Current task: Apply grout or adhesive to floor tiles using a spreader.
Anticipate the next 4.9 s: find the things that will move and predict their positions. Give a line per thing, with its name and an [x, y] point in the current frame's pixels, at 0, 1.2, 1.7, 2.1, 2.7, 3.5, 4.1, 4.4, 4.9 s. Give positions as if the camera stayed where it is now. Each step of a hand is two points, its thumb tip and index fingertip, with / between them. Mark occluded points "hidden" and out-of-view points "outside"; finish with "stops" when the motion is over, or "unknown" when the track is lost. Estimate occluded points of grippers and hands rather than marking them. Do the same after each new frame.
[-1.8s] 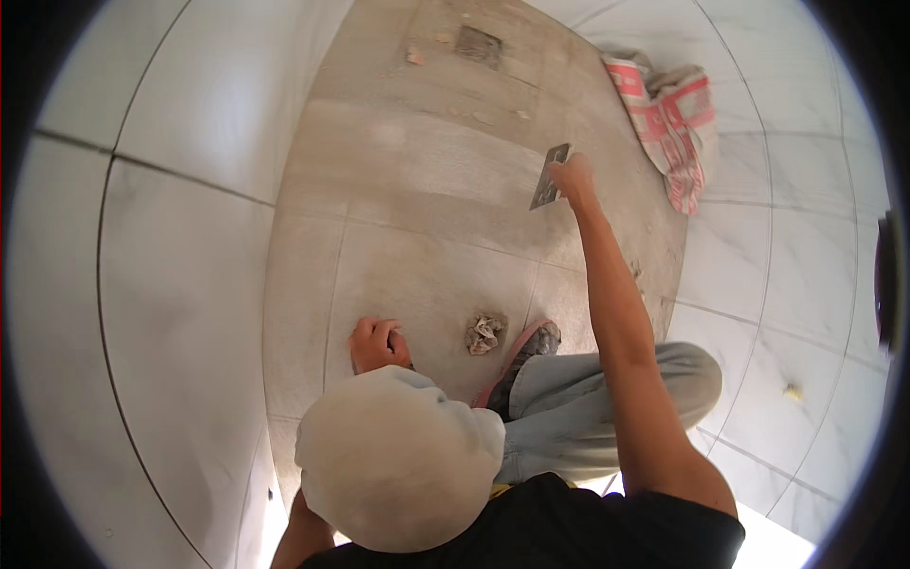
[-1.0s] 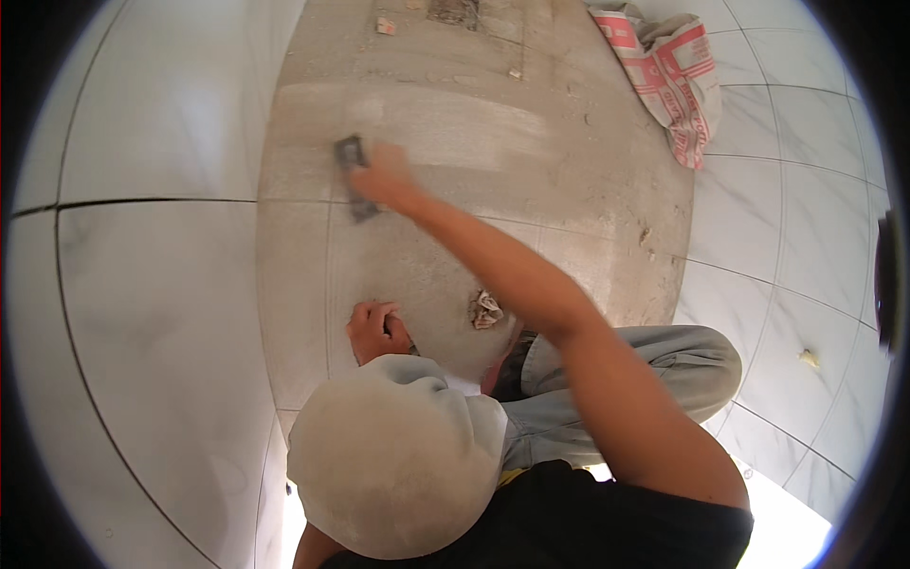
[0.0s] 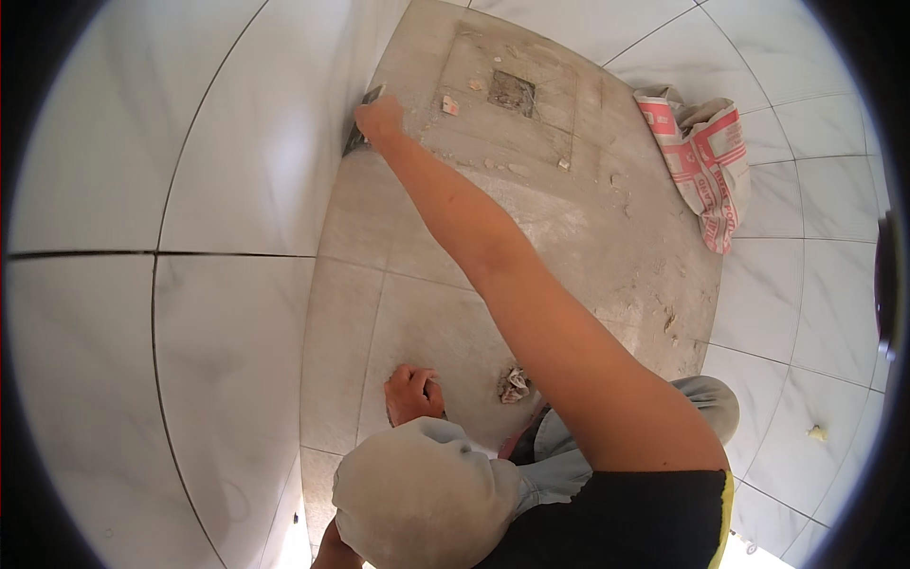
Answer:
rectangular metal grout spreader: [361, 121] [369, 163] [406, 161] [555, 236] [623, 255] [572, 224] [368, 267] [345, 252] [373, 202]
right hand: [360, 109]/[365, 118] [373, 152]/[381, 155] [371, 172]/[375, 178] [552, 229]/[561, 233] [593, 259]/[602, 254] [557, 246]/[561, 239] [382, 245]/[376, 236] [363, 243]/[362, 238] [380, 223]/[382, 216]

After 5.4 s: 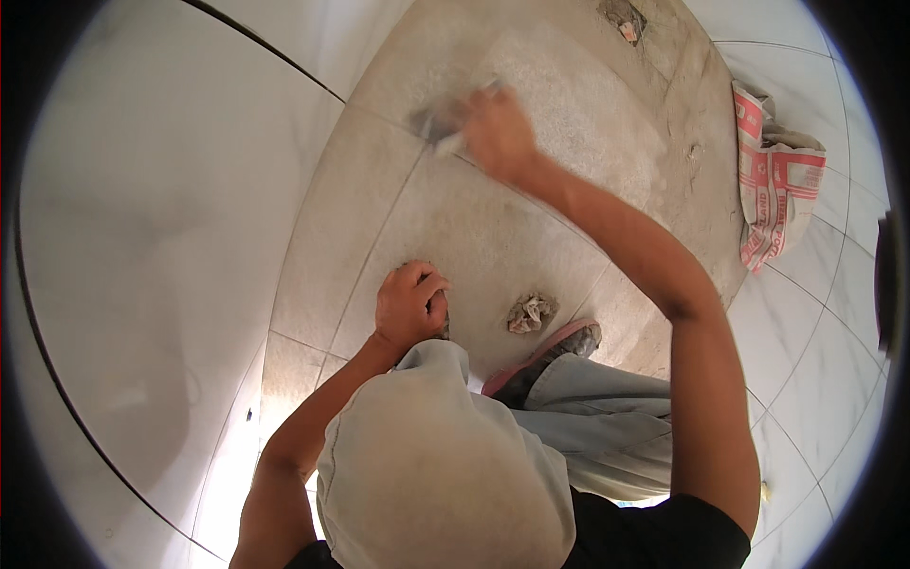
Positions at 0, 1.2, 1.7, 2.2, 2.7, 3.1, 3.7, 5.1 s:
rectangular metal grout spreader: [455, 119] [410, 51] [455, 124] [394, 84] [384, 89] [371, 139] [372, 139] [408, 97]
right hand: [475, 123]/[456, 103] [415, 91]/[399, 92] [453, 107]/[467, 114] [408, 62]/[415, 74] [407, 75]/[412, 86] [370, 122]/[382, 136] [381, 127]/[396, 134] [394, 90]/[416, 67]

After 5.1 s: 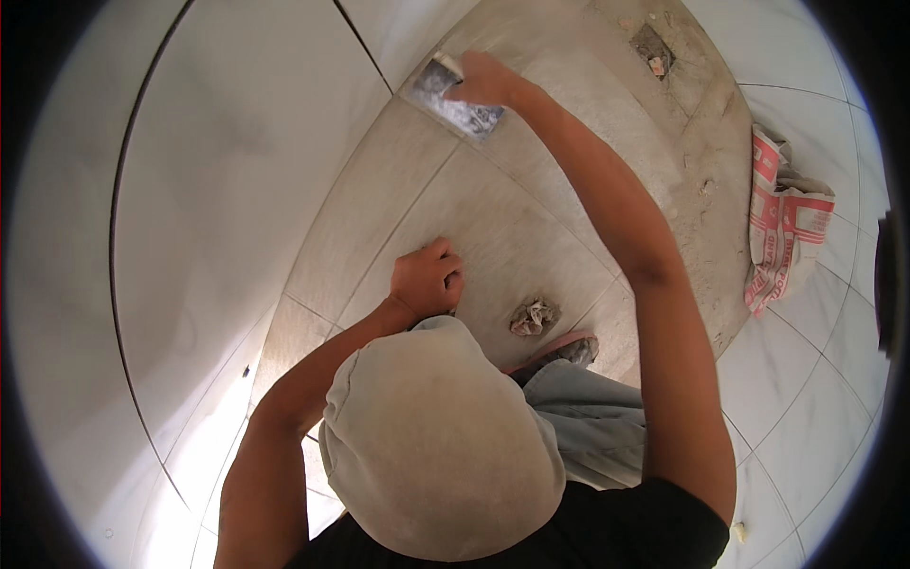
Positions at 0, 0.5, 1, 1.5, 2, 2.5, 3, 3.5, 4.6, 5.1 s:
rectangular metal grout spreader: [456, 100] [457, 124] [389, 182] [406, 173] [418, 147] [410, 189] [425, 160] [516, 101] [486, 147] [522, 140]
right hand: [445, 91]/[468, 74] [446, 120]/[460, 109] [368, 193]/[376, 176] [387, 182]/[389, 168] [410, 153]/[413, 142] [408, 177]/[413, 163] [412, 172]/[415, 162] [511, 121]/[504, 112] [503, 152]/[488, 144] [520, 133]/[533, 151]

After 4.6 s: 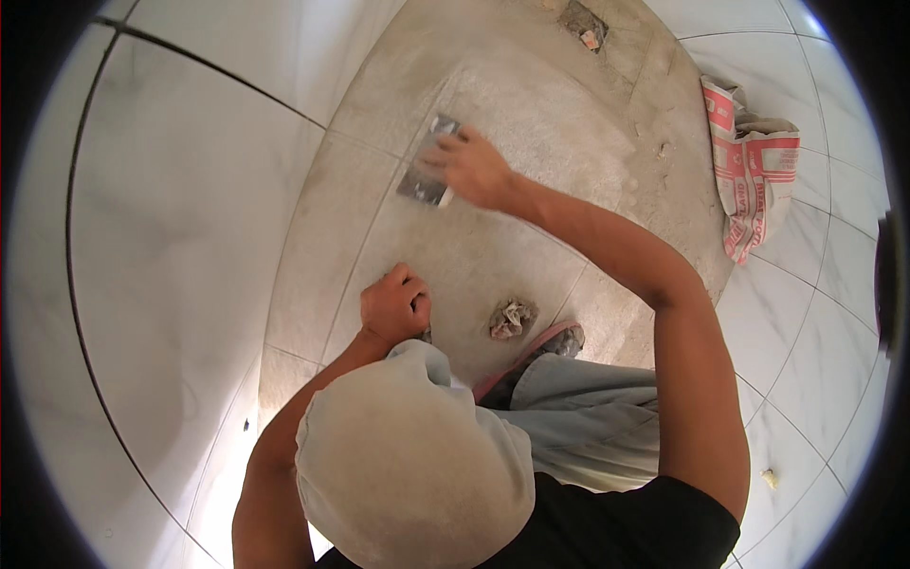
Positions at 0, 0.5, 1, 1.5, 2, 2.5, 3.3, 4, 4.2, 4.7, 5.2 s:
rectangular metal grout spreader: [431, 161] [466, 146] [452, 151] [485, 109] [474, 68] [480, 69] [495, 50] [484, 79] [486, 96] [465, 102] [438, 150]
right hand: [448, 162]/[433, 158] [463, 140]/[480, 154] [455, 140]/[463, 151] [492, 93]/[499, 103] [483, 65]/[488, 71] [493, 53]/[493, 59] [495, 43]/[501, 51] [481, 76]/[483, 81] [488, 84]/[492, 90] [468, 103]/[478, 110] [443, 125]/[456, 133]

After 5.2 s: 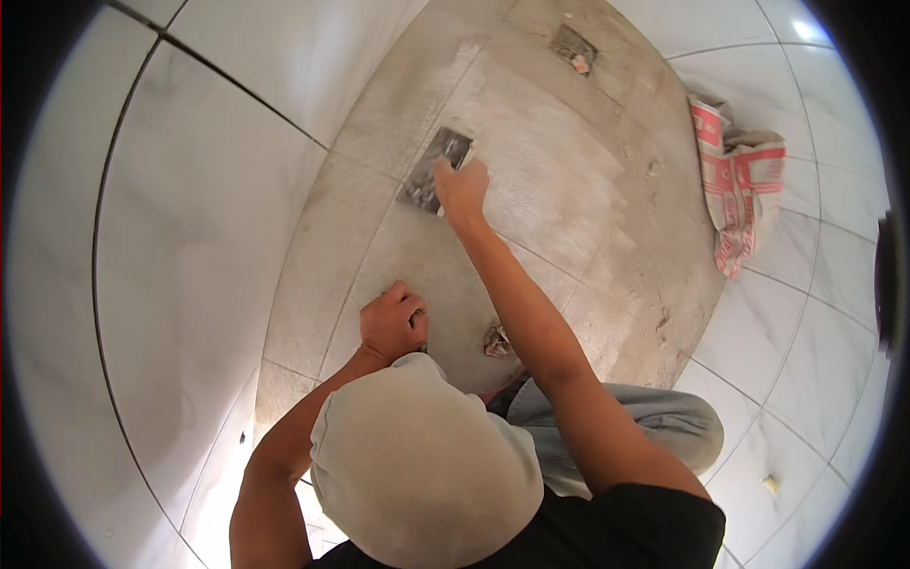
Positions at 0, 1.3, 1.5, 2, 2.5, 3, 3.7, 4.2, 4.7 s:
rectangular metal grout spreader: [437, 171] [428, 159] [417, 103] [465, 149] [458, 121] [474, 93] [440, 143] [420, 112] [406, 107]
left hand: [423, 310]/[425, 311] [420, 311]/[424, 310] [423, 312]/[428, 313] [419, 313]/[423, 313] [418, 315]/[423, 313] [420, 313]/[425, 312] [442, 173]/[434, 134] [426, 101]/[410, 88] [419, 94]/[398, 86]
right hand: [441, 146]/[454, 155] [433, 133]/[442, 144] [429, 101]/[437, 111] [464, 127]/[470, 132] [465, 107]/[473, 115] [480, 83]/[488, 95] [430, 112]/[437, 129] [627, 264]/[628, 277] [671, 316]/[657, 325]

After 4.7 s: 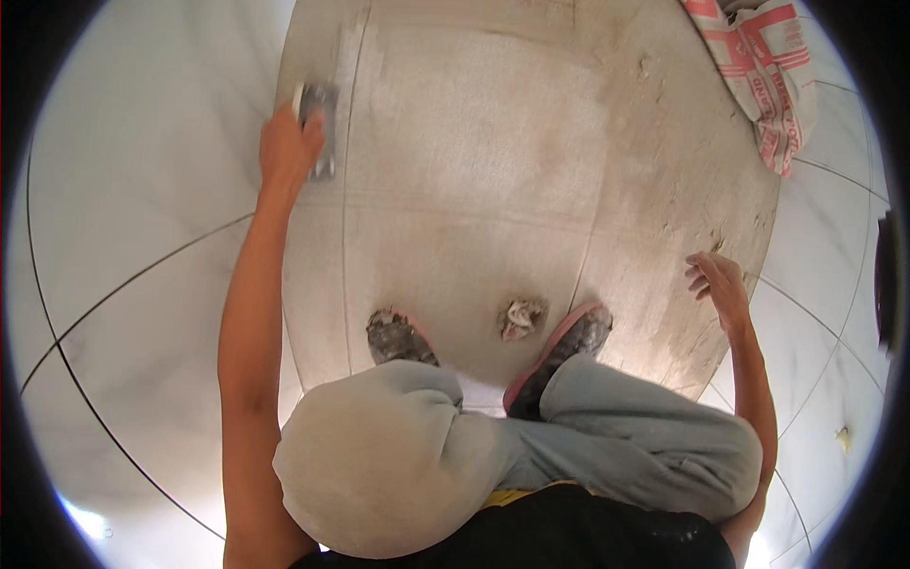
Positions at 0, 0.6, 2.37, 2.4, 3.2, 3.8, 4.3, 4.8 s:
rectangular metal grout spreader: [317, 131] [333, 47] [336, 148] [340, 154] [389, 55] outside outside outside
left hand: [319, 113]/[300, 115] [333, 44]/[309, 48] [338, 136]/[326, 141] [345, 151]/[337, 156] [425, 328]/[424, 319] [416, 323]/[414, 321] [370, 324]/[365, 314] [356, 327]/[351, 319]
right hand: [708, 254]/[694, 264] [740, 264]/[727, 273] [646, 190]/[640, 180] [586, 205]/[584, 177] [381, 61]/[394, 70] outside outside outside

